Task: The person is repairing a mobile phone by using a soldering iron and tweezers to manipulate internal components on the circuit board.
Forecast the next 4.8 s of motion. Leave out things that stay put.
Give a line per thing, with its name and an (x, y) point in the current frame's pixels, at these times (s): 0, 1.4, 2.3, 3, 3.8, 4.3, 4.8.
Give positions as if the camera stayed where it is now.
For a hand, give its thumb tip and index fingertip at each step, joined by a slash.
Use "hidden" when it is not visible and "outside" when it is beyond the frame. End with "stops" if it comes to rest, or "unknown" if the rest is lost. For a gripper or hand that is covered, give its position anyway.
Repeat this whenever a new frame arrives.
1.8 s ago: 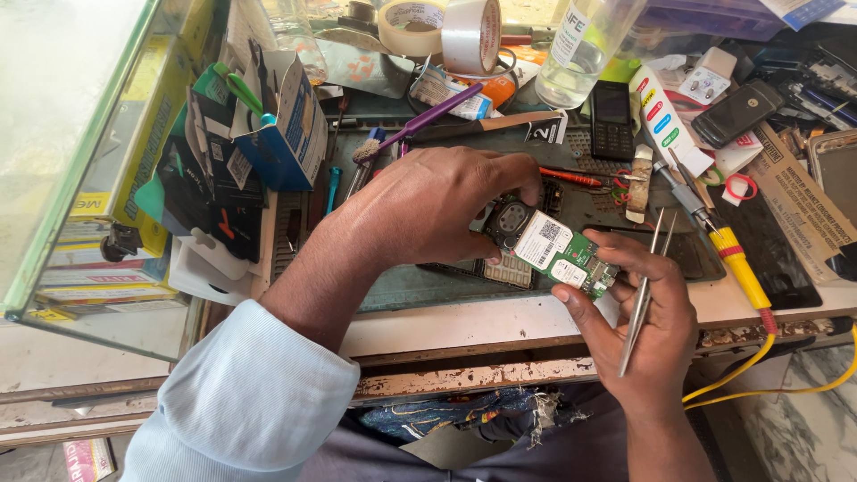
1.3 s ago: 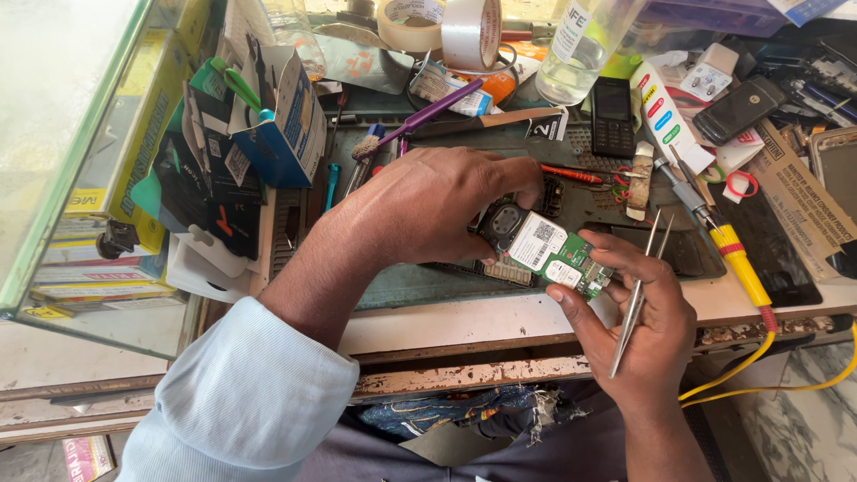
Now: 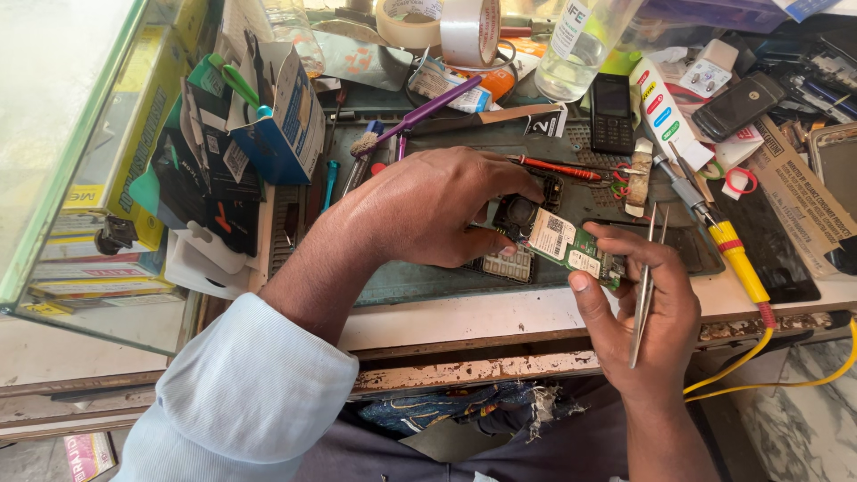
green phone circuit board: (557, 240) (539, 247) (524, 236) (487, 231) (483, 248) (478, 250) (499, 245)
metal tweezers: (645, 287) (632, 286) (647, 290) (635, 291) (629, 296) (633, 297) (644, 311)
left hand: (501, 254)/(537, 196) (498, 274)/(519, 213) (481, 256)/(515, 203) (454, 252)/(473, 205) (451, 273)/(477, 226) (456, 285)/(475, 224) (496, 277)/(490, 223)
right hand: (577, 277)/(607, 248) (554, 286)/(590, 244) (595, 272)/(613, 243) (579, 272)/(598, 246) (572, 276)/(590, 250) (583, 276)/(595, 251) (664, 295)/(624, 252)

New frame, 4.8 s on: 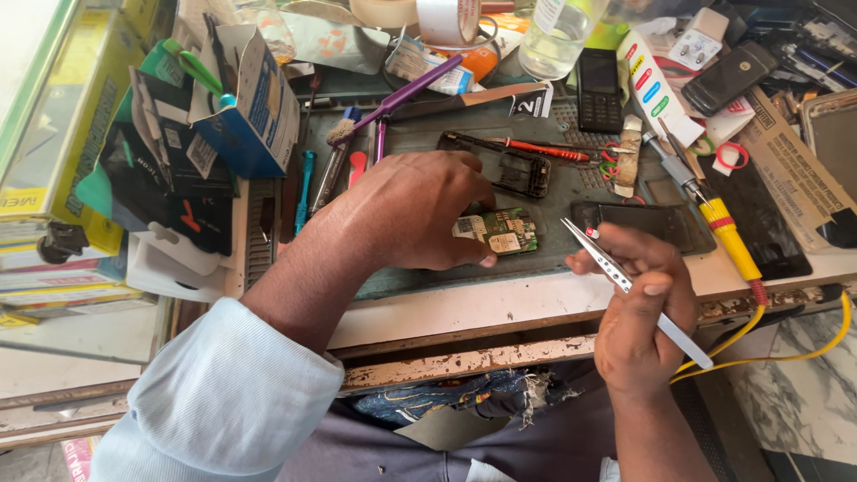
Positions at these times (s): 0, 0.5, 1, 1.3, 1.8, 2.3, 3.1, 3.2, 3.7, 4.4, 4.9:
green phone circuit board: (487, 232) (472, 243) (478, 253) (474, 254) stops
metal tweezers: (636, 293) (622, 297) (627, 323) (612, 324) (607, 325) (607, 325) (603, 327) (604, 325) (603, 325) (608, 318) (812, 317)
right hand: (656, 276)/(615, 234) (585, 270)/(591, 245) (581, 286)/(583, 275) (563, 292)/(568, 278) (561, 294)/(567, 281) (560, 289)/(567, 279) (555, 291)/(562, 281) (558, 285)/(566, 279) (554, 289)/(564, 282) (569, 298)/(569, 281) (781, 284)/(764, 272)

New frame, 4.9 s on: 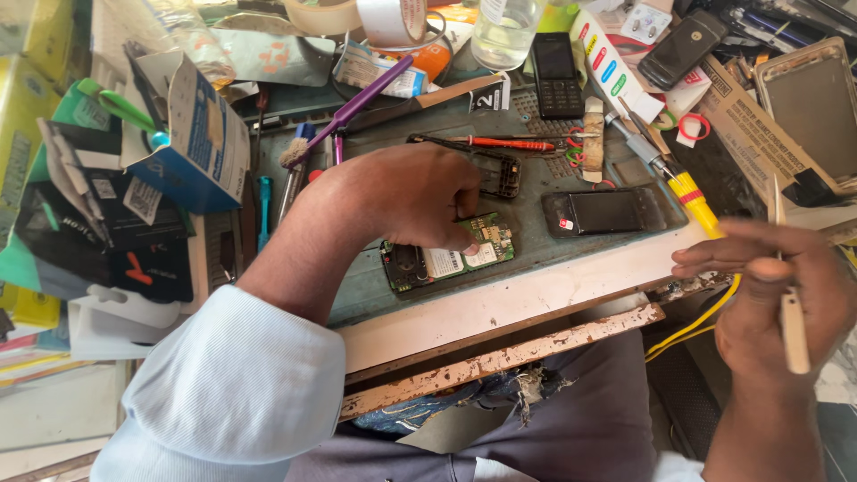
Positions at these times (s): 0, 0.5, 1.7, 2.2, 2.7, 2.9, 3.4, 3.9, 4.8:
metal tweezers: (787, 278) (817, 253) hidden (790, 237) (732, 225) (770, 220) (756, 241) (754, 244) (769, 338)
yellow soldering iron: (686, 190) (686, 190) (838, 188) (714, 216) (667, 216) (706, 212) (681, 256) (674, 265) (644, 332)
right hand: (754, 251)/(737, 239) (767, 209)/(759, 193) (832, 233)/(816, 217) (776, 244)/(762, 215) (706, 243)/(703, 214) (767, 238)/(740, 207) (727, 250)/(718, 249) (723, 267)/(710, 263) (662, 352)/(668, 321)

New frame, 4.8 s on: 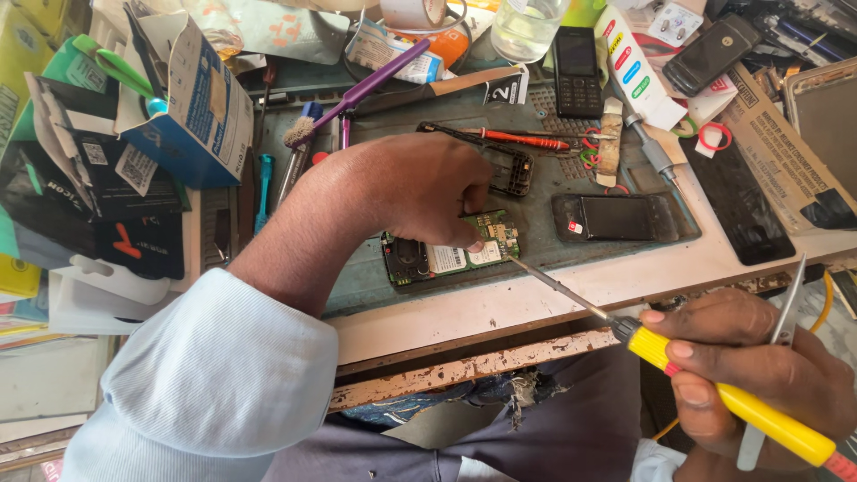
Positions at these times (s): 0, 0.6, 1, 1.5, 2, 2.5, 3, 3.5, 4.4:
metal tweezers: (775, 361) (749, 371) (749, 364) (752, 312) (751, 300) (752, 309) (756, 312) (775, 308) (774, 315)
yellow soldering iron: (649, 347) (629, 351) (630, 350) (633, 319) (617, 309) (643, 296) (669, 302) (684, 296) (677, 304)
right hand: (662, 366)/(671, 335) (643, 365)/(664, 355) (645, 360)/(663, 356) (649, 329)/(663, 314) (598, 369)/(589, 287) (675, 327)/(675, 280) (710, 323)/(696, 301) (720, 311)/(713, 290) (712, 316)/(709, 299)

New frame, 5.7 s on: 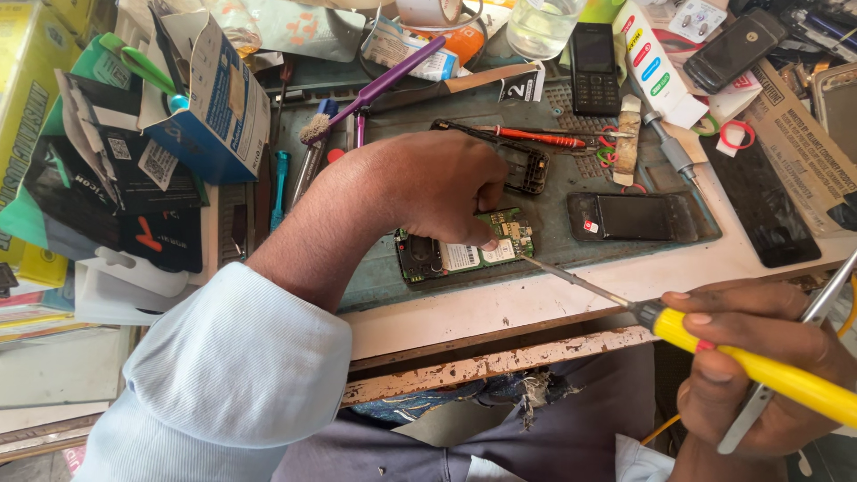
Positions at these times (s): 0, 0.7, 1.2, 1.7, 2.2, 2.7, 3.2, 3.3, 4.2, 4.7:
metal tweezers: (790, 351) (773, 365) (782, 335) (799, 336) (800, 359) (761, 379) (750, 398) (748, 397) (679, 395) (649, 396)
yellow soldering iron: (676, 328) (657, 343) (679, 317) (691, 317) (701, 314) (641, 338) (620, 348) (616, 347) (592, 359) (576, 359)
right hand: (702, 351)/(708, 333) (667, 378)/(671, 338) (713, 335)/(708, 318) (720, 331)/(723, 324) (717, 338)/(733, 317) (636, 355)/(661, 333) (614, 371)/(637, 346) (611, 373)/(634, 345) (591, 369)/(582, 357) (564, 372)/(563, 371)

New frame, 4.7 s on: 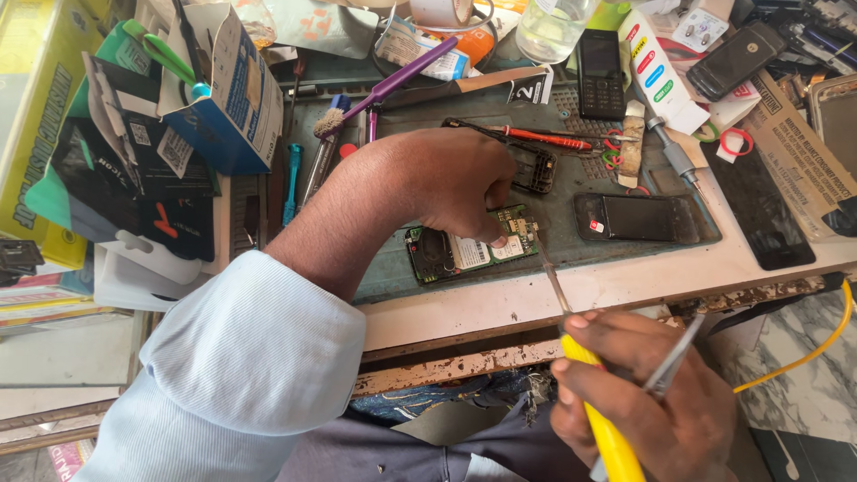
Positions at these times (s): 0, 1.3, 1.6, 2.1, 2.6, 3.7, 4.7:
metal tweezers: (651, 392) (670, 394) (673, 387) (678, 382) (666, 381) (665, 383) (661, 389)
right hand: (567, 369)/(568, 367) (577, 379)/(580, 364) (578, 374)/(583, 361) (577, 376)/(584, 351) (574, 380)/(585, 363) (569, 385)/(576, 364) (561, 398)/(572, 372)

